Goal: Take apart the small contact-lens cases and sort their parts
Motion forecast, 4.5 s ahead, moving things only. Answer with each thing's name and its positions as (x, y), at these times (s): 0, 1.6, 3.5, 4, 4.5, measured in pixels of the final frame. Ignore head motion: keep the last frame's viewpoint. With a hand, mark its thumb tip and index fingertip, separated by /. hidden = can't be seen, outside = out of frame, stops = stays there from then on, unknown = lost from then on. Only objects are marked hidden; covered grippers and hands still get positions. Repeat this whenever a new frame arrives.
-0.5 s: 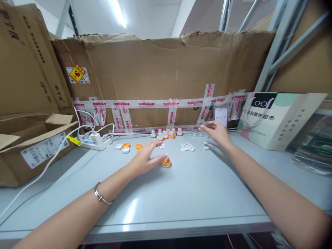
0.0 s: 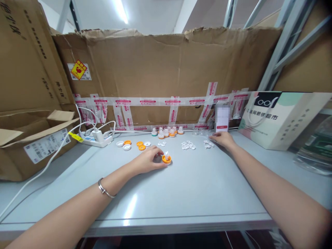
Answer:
right hand: (209, 137)/(214, 136) (169, 159)/(168, 158) unknown

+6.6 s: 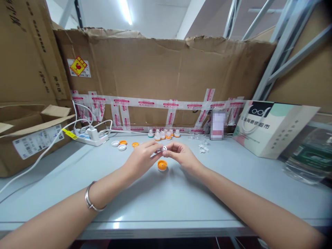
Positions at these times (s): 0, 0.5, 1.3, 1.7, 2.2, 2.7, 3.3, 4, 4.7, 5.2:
white lens-holder stem: (162, 149) (163, 149) (163, 149) (162, 147) (158, 146) (163, 151) (162, 152) (163, 152) (160, 147) (172, 147)
white perforated lens-basket lid: (164, 148) (164, 149) (166, 148) (171, 147) (184, 147) hidden hidden hidden hidden hidden
white perforated lens-basket lid: hidden hidden hidden hidden (159, 145) (165, 152) (164, 153) (166, 152) (182, 147) hidden
right hand: (164, 152)/(164, 151) (166, 146)/(161, 148) (166, 149)/(168, 150) (171, 147)/(173, 148) (185, 147)/(184, 147) (168, 148)/(164, 151) (164, 149)/(164, 153) (166, 148)/(167, 151) (183, 145)/(182, 145) (172, 145)/(172, 146)

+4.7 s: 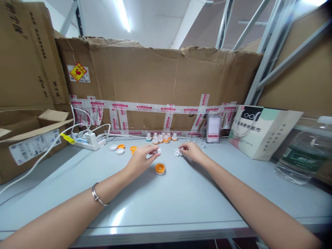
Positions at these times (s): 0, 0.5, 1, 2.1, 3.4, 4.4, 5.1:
orange lens-case cap ring: (160, 169) (160, 169) (160, 169) (161, 163) (109, 152) (112, 153) (112, 153)
white lens-holder stem: (158, 151) (170, 151) (200, 151) hidden hidden hidden hidden
left hand: (159, 154)/(161, 150) (163, 159)/(164, 149) (162, 178)/(164, 162) (162, 174)/(158, 171) (106, 152)/(105, 153) (157, 166)/(158, 167) (158, 166)/(157, 168)
right hand: (180, 149)/(179, 148) (170, 148)/(170, 149) (200, 151)/(200, 152) (162, 170)/(162, 165) (161, 173)/(160, 166) (161, 172)/(156, 166) (160, 170)/(157, 168)

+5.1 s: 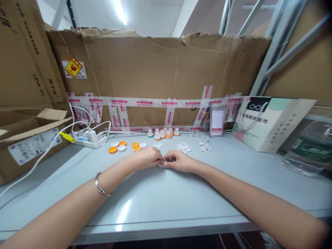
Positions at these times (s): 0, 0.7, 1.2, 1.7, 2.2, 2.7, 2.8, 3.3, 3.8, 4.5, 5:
left hand: (160, 161)/(160, 164) (159, 163)/(159, 165) (133, 150)/(134, 154) (136, 155)/(136, 159) (143, 153)/(141, 158) (163, 167)/(160, 163) (163, 166)/(160, 163) (164, 167)/(160, 161) (158, 154)/(158, 154) (140, 161)/(141, 161) (160, 161)/(159, 161)
right hand: (163, 166)/(160, 164) (162, 167)/(159, 165) (163, 167)/(159, 161) (163, 167)/(159, 161) (163, 167)/(159, 157) (164, 165)/(163, 165) (164, 165)/(163, 166) (164, 162)/(164, 161) (162, 153)/(162, 154) (162, 167)/(161, 160) (161, 166)/(162, 161)

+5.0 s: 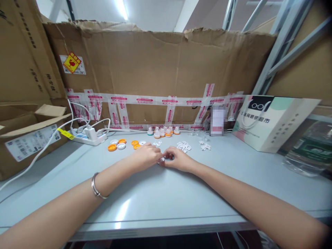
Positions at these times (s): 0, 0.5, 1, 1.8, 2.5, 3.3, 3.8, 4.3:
white round cap disc: (162, 160) (163, 159) (162, 160) (163, 160) (160, 159) (160, 159) (162, 148) (166, 142)
small white cap plug: hidden hidden hidden hidden hidden hidden (160, 159) (159, 147)
left hand: (160, 159)/(159, 160) (160, 158)/(157, 160) (160, 159)/(158, 160) (159, 158)/(155, 160) (158, 155)/(158, 157) (108, 155)/(108, 156) (138, 147)/(136, 148) (159, 150)/(162, 146)
right hand: (161, 164)/(161, 159) (162, 164)/(162, 160) (161, 164)/(161, 159) (162, 163)/(161, 159) (161, 163)/(161, 158) (161, 163)/(161, 157) (163, 151)/(164, 150) (166, 145)/(167, 142)

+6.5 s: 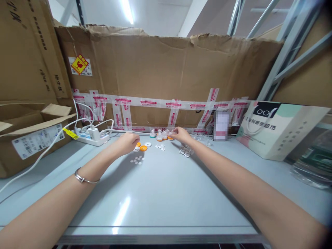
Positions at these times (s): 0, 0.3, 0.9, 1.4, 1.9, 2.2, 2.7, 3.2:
orange lens-case cap with white holder: (171, 137) (171, 137) (166, 157) (166, 156) (165, 157) stops
clear lens-case cup: (171, 133) (171, 134) (167, 152) (166, 151) (166, 153) (167, 153) (169, 148) (200, 136)
left hand: (138, 140)/(138, 145) (139, 141)/(140, 146) (159, 152)/(161, 151) (169, 161)/(168, 151) (168, 162)/(167, 152) (168, 164)/(169, 153) (170, 164)/(168, 151) (169, 164)/(166, 151)
right hand: (171, 136)/(174, 133) (168, 137)/(172, 135) (165, 159)/(166, 155) (163, 156)/(166, 154) (165, 157)/(166, 156) (164, 158)/(167, 155) (167, 151)/(168, 149) (197, 138)/(200, 134)

